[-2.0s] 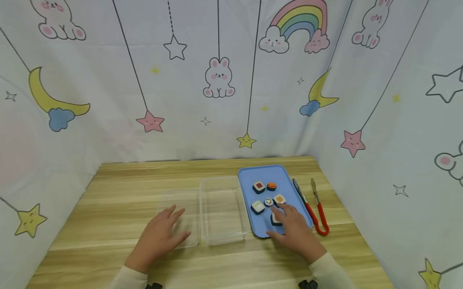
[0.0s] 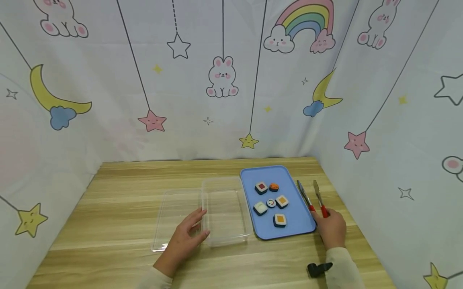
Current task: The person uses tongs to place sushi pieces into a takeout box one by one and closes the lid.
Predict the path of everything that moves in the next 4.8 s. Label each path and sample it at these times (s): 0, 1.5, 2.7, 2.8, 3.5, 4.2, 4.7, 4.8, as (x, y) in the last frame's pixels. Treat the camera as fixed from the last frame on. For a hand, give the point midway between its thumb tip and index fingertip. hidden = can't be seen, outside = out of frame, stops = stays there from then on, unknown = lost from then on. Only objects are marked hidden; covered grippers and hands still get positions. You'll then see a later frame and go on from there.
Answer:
metal tongs with red handles: (317, 207) (299, 198) (299, 196) (299, 194) (266, 191) (240, 197) (235, 198) (235, 198)
orange roe-topped sushi: (274, 187) (274, 187) (275, 182) (275, 180) (238, 179) (213, 192) (210, 195) (210, 195)
right hand: (312, 211) (297, 202) (299, 200) (299, 198) (267, 194) (241, 200) (236, 202) (236, 202)

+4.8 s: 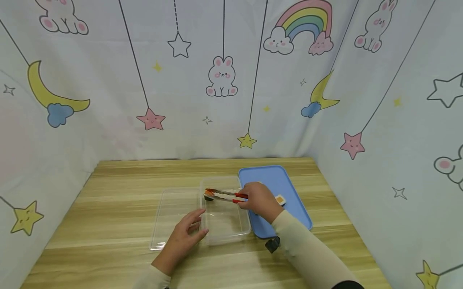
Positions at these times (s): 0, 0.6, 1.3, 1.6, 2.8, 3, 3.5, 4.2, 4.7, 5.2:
metal tongs with red handles: (234, 197) (241, 192) (282, 194) (282, 197) (284, 193) (283, 191) (267, 192) (242, 207) (240, 207) (253, 198)
square sushi with red center: (259, 187) (259, 187) (259, 187) (259, 187) (260, 178) (259, 176) (238, 178) (213, 204) (215, 209) (215, 209)
right hand: (234, 201) (242, 195) (281, 197) (282, 201) (283, 196) (283, 194) (267, 195) (243, 210) (243, 211) (254, 202)

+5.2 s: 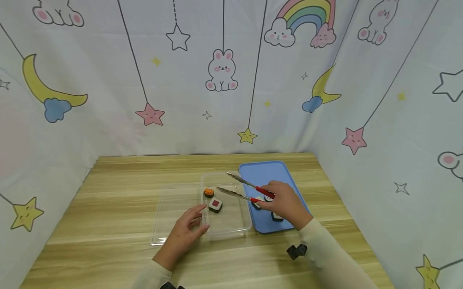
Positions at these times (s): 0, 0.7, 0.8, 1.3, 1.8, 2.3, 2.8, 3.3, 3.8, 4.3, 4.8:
metal tongs with red handles: (254, 193) (306, 207) (307, 210) (305, 213) (306, 212) (302, 202) (277, 191) (254, 193) (246, 192) (245, 192) (265, 187)
square sushi with orange center: (280, 196) (280, 196) (280, 196) (280, 196) (281, 193) (276, 183) (248, 174) (224, 183) (221, 187) (222, 193) (222, 193)
right hand: (254, 198) (304, 210) (305, 214) (304, 216) (305, 215) (300, 205) (276, 194) (254, 196) (248, 197) (247, 198) (264, 190)

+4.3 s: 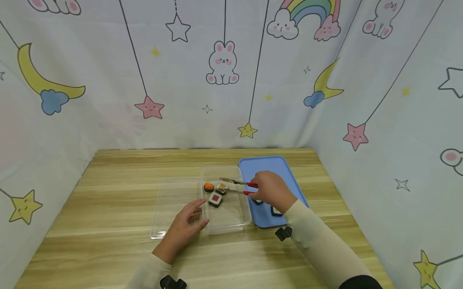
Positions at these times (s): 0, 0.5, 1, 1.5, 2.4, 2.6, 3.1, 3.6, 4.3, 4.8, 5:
metal tongs with red handles: (245, 188) (265, 182) (292, 196) (297, 203) (296, 203) (297, 203) (295, 194) (275, 192) (243, 206) stops
small round sushi roll: (269, 193) (269, 193) (269, 193) (269, 193) (269, 192) (270, 190) (267, 180) (244, 178) (213, 206) (212, 213) (212, 214)
right hand: (247, 194) (264, 185) (291, 200) (296, 206) (294, 206) (295, 205) (295, 197) (275, 194) (245, 209) stops

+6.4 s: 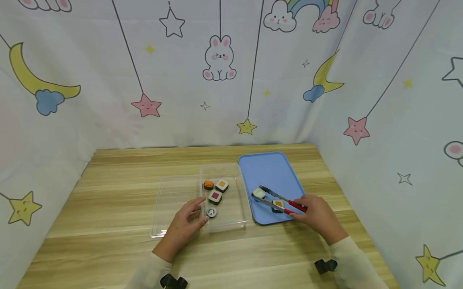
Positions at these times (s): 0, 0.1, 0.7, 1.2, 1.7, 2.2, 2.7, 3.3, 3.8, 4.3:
metal tongs with red handles: (287, 206) (286, 206) (288, 205) (289, 196) (270, 194) (258, 200) (252, 201) (251, 201) (273, 192) (303, 211)
square sushi with pale center: (258, 194) (258, 194) (260, 192) (258, 180) (238, 184) (227, 197) (225, 204) (224, 208) stops
right hand: (286, 209) (286, 209) (288, 207) (288, 199) (271, 197) (259, 203) (255, 204) (254, 204) (274, 196) (303, 212)

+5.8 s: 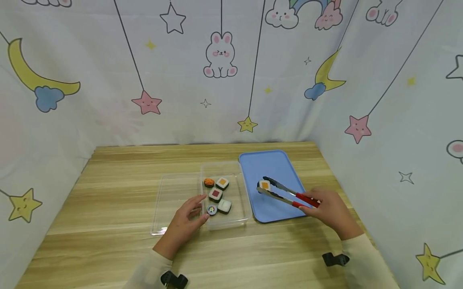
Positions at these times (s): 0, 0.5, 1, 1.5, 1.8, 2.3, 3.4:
metal tongs with red handles: (294, 199) (270, 191) (256, 186) (249, 185) (258, 177) (309, 180) (311, 183)
square sushi with orange center: (264, 186) (239, 184) (229, 188) (229, 192) stops
right hand: (294, 202) (271, 193) (257, 189) (253, 189) (260, 181) (303, 183) (304, 177)

